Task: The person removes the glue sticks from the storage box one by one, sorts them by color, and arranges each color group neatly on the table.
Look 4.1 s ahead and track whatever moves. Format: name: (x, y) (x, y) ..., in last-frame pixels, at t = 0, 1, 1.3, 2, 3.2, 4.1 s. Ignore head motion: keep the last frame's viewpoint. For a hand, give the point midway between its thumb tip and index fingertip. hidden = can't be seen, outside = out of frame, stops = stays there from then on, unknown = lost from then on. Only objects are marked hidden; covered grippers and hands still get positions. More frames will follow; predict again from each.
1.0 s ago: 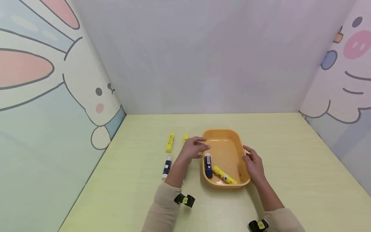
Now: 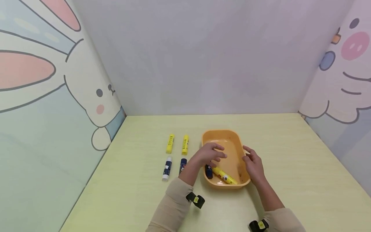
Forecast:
yellow glue stick: (224, 175) (226, 173) (225, 172) (224, 173) (228, 174) (231, 180)
left hand: (227, 154) (234, 153) (236, 152) (231, 161) (232, 168) (238, 176)

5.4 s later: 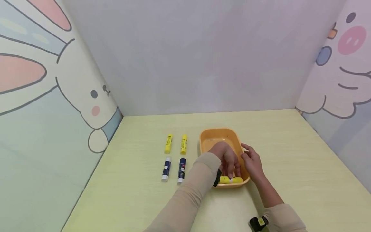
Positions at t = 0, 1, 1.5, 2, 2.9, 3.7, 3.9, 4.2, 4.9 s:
yellow glue stick: (230, 180) (227, 171) (224, 169) (218, 165) (205, 163) (190, 167) (185, 167) (176, 166) (163, 157)
left hand: (237, 179) (235, 170) (232, 168) (225, 163) (211, 161) (193, 162) (187, 162) (178, 161) (162, 151)

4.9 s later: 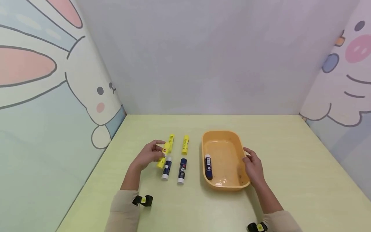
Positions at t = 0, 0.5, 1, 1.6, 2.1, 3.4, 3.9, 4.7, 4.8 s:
yellow glue stick: (164, 155) (159, 150) (157, 147) (155, 144) (155, 141) (157, 143) (157, 142) stops
left hand: (164, 150) (158, 145) (156, 142) (153, 139) (153, 137) (156, 140) stops

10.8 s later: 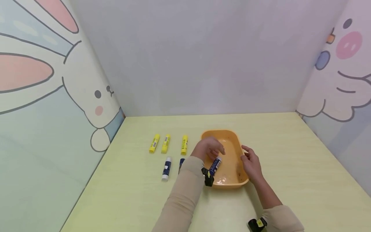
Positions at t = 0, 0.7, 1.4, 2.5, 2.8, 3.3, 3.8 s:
dark blue glue stick with white end: (214, 168) (218, 170) (219, 170) (217, 159) (216, 157) (213, 156) (207, 156)
left hand: (226, 152) (225, 163) (224, 168) (224, 155) (224, 153) (219, 150) (210, 150)

